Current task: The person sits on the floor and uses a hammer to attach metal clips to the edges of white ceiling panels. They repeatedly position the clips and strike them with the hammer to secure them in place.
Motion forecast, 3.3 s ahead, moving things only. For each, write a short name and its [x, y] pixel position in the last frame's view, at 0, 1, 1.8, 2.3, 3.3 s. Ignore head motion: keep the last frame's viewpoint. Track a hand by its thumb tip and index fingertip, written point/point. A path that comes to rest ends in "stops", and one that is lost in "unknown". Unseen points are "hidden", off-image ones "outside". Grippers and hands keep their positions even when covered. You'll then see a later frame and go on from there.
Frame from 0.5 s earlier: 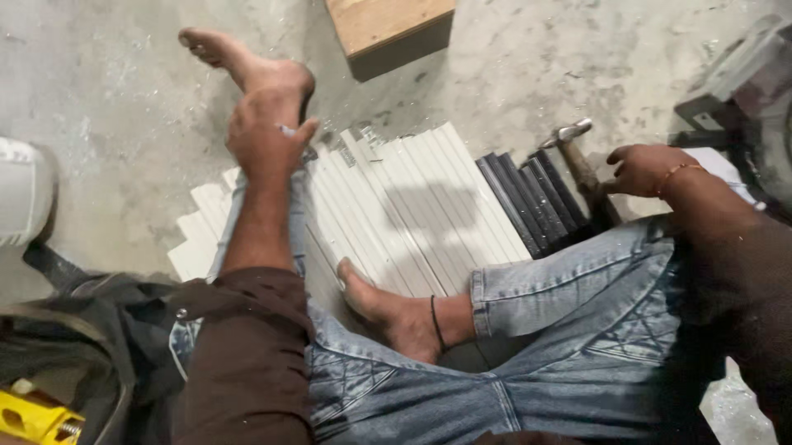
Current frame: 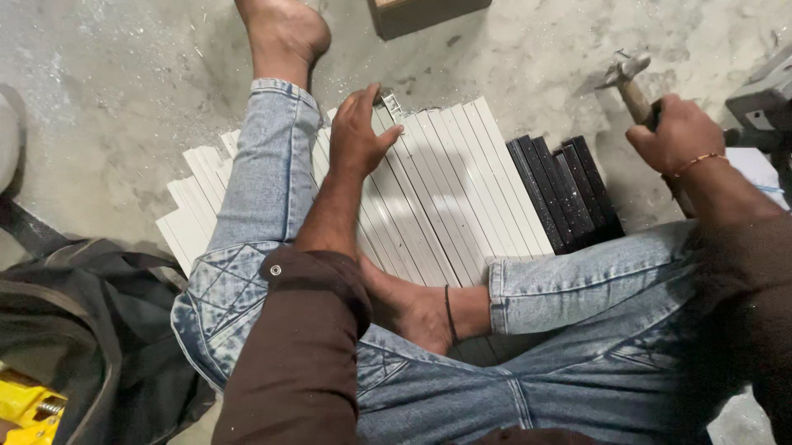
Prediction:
hammer with wooden handle: [648, 126] [606, 107] [529, 172] [508, 176] [488, 170]
left hand: [405, 125]/[380, 76] [417, 132]/[403, 98] [420, 140]/[412, 106] [420, 140]/[415, 107] [426, 140]/[414, 97]
right hand: [621, 129]/[653, 118] [583, 109]/[590, 48] [514, 191]/[516, 147] [498, 198]/[512, 143] [487, 198]/[489, 146]

